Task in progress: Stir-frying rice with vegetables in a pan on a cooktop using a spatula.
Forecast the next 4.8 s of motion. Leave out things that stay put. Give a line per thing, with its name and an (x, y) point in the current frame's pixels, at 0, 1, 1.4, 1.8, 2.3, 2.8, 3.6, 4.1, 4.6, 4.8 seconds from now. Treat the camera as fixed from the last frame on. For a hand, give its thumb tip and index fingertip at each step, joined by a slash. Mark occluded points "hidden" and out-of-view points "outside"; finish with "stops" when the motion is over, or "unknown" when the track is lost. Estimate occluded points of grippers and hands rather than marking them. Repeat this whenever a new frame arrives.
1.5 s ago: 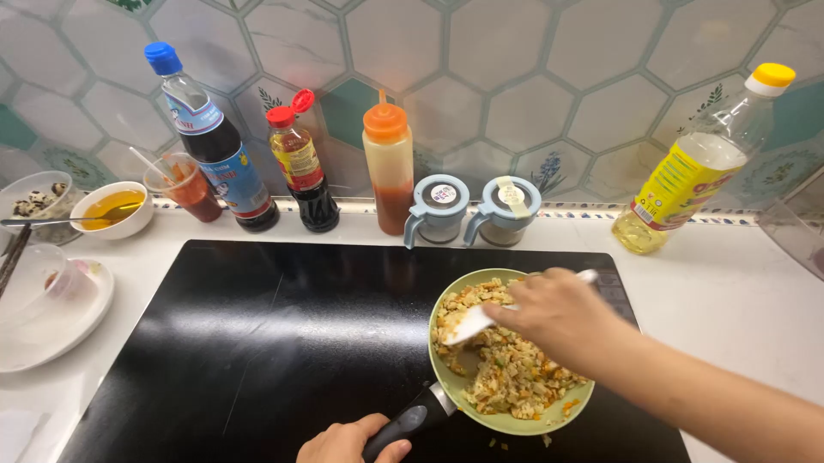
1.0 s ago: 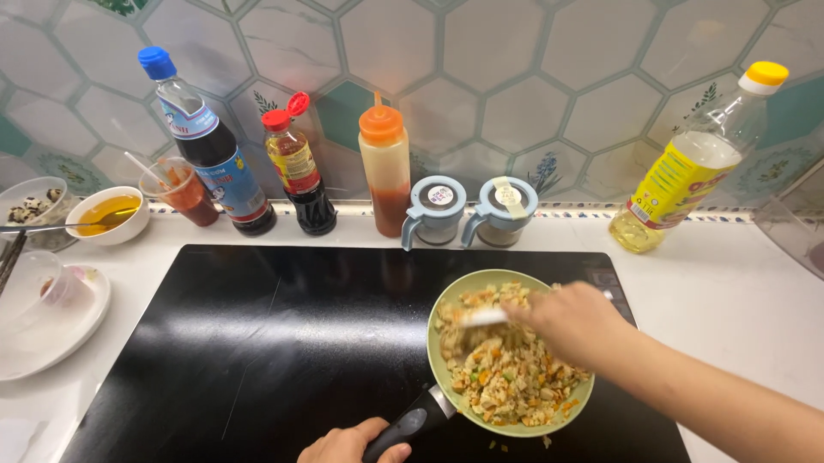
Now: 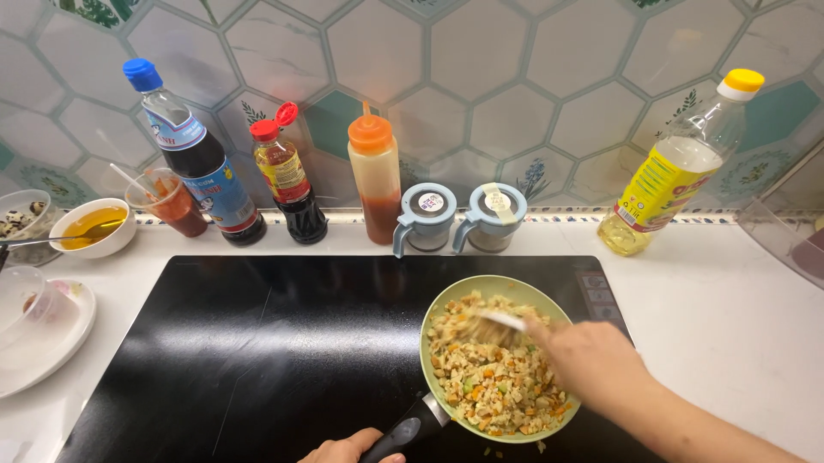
white plastic spatula: (518, 325) (524, 328) (539, 344) (531, 344) (556, 343) (549, 383) (539, 356) (539, 340) (530, 340) (550, 359)
right hand: (560, 350)/(525, 313) (563, 357)/(538, 330) (570, 374)/(567, 370) (560, 377)/(555, 369) (575, 352)/(578, 362) (582, 397)/(573, 390) (575, 363)/(543, 348) (584, 340)/(538, 326) (553, 342)/(542, 338) (578, 362)/(553, 353)

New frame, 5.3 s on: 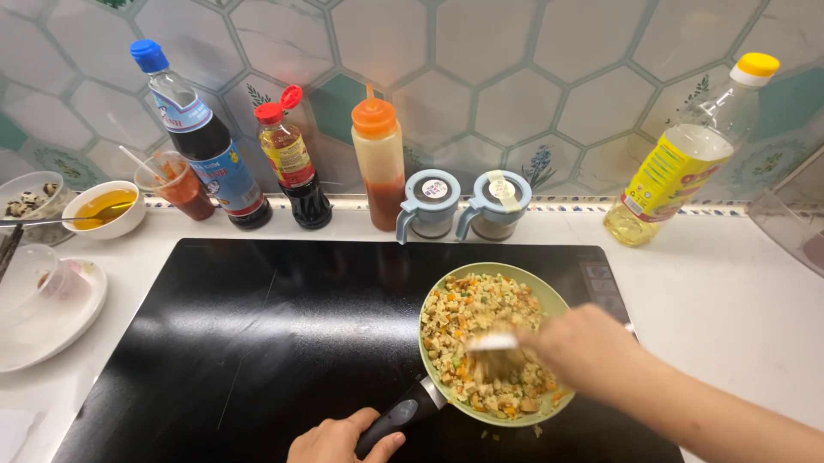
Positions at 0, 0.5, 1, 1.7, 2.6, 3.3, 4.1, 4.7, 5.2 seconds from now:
white plastic spatula: (512, 341) (496, 322) (496, 276) (499, 333) (483, 318) (525, 280) (522, 336) (536, 364) (527, 358)
right hand: (547, 348)/(525, 334) (527, 324)/(522, 324) (516, 283)/(507, 273) (532, 340)/(512, 326) (519, 316)/(483, 303) (553, 294)/(535, 278) (552, 351)/(532, 331) (564, 371)/(557, 366) (560, 368)/(534, 349)

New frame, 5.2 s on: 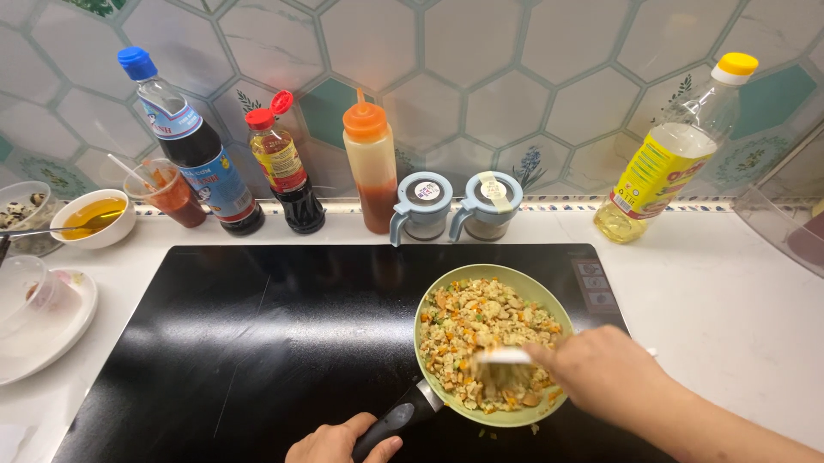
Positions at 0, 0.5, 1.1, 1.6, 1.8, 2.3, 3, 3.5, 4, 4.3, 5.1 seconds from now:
white plastic spatula: (523, 356) (517, 333) (499, 328) (514, 278) (502, 306) (471, 285) (505, 358) (505, 370) (549, 369) (527, 355) (521, 323)
right hand: (556, 365)/(529, 347) (544, 341)/(535, 336) (537, 335)/(515, 317) (540, 291)/(520, 275) (540, 308)/(505, 301) (511, 281)/(474, 277) (537, 363)/(530, 359) (532, 378)/(526, 372) (581, 367)/(560, 361) (565, 354)/(527, 339) (549, 336)/(534, 317)

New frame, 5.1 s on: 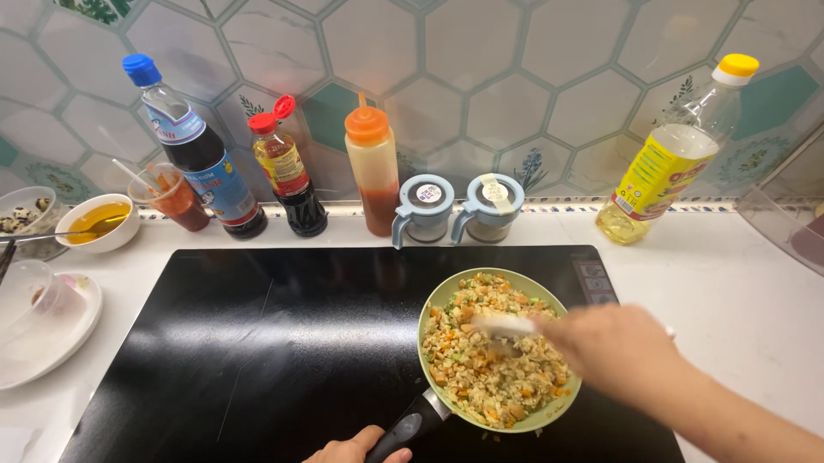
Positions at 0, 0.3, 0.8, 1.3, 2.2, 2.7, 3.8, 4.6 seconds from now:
white plastic spatula: (523, 325) (517, 331) (521, 405) (489, 361) (494, 324) (512, 284) (546, 312) (515, 319)
right hand: (550, 338)/(536, 318) (550, 348)/(522, 319) (552, 410)/(537, 399) (510, 363)/(477, 351) (532, 330)/(506, 315) (552, 308)/(530, 287) (580, 336)/(572, 319) (547, 346)/(533, 320)

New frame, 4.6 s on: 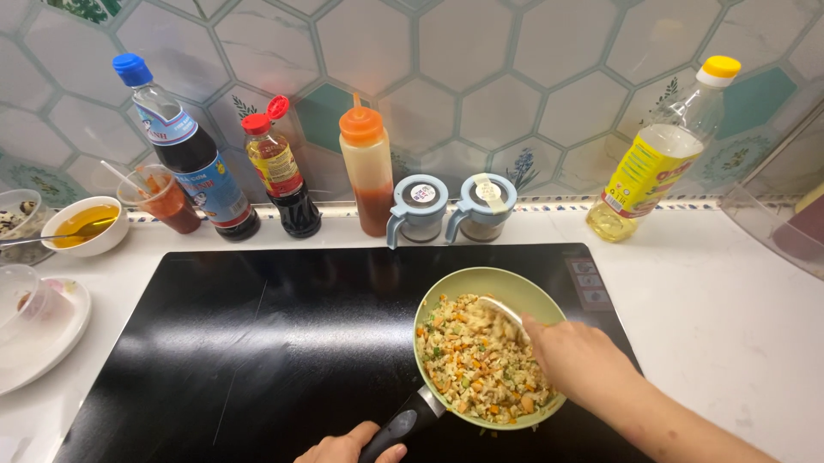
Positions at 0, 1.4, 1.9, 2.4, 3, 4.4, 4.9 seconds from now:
white plastic spatula: (512, 316) (515, 352) (521, 319) (517, 354) (538, 317) (509, 347) (465, 310)
left hand: (400, 448)/(382, 446) (399, 446)/(381, 450) (397, 449)/(378, 447) outside/(430, 437) outside (399, 454)/(379, 415) (400, 453)/(380, 416)
right hand: (544, 342)/(530, 316) (547, 368)/(517, 341) (554, 336)/(527, 311) (552, 367)/(519, 342) (566, 337)/(555, 307) (545, 354)/(522, 339) (505, 314)/(473, 305)

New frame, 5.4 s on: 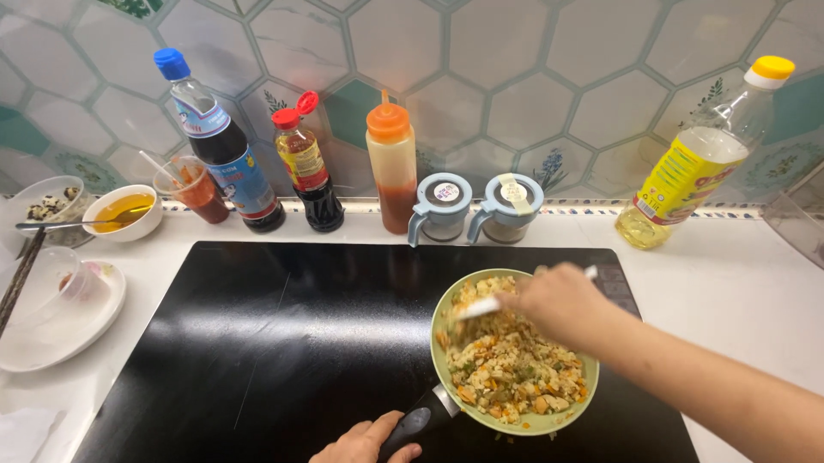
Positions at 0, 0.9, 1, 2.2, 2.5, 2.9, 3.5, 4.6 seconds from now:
white plastic spatula: (492, 305) (498, 329) (485, 346) (548, 315) (547, 334) (539, 340) (533, 342) (536, 360)
right hand: (525, 303)/(502, 296) (545, 335)/(510, 320) (534, 350)/(500, 333) (598, 347)/(563, 304) (581, 361)/(572, 345) (578, 360)/(554, 333) (573, 356)/(545, 331) (577, 368)/(540, 355)

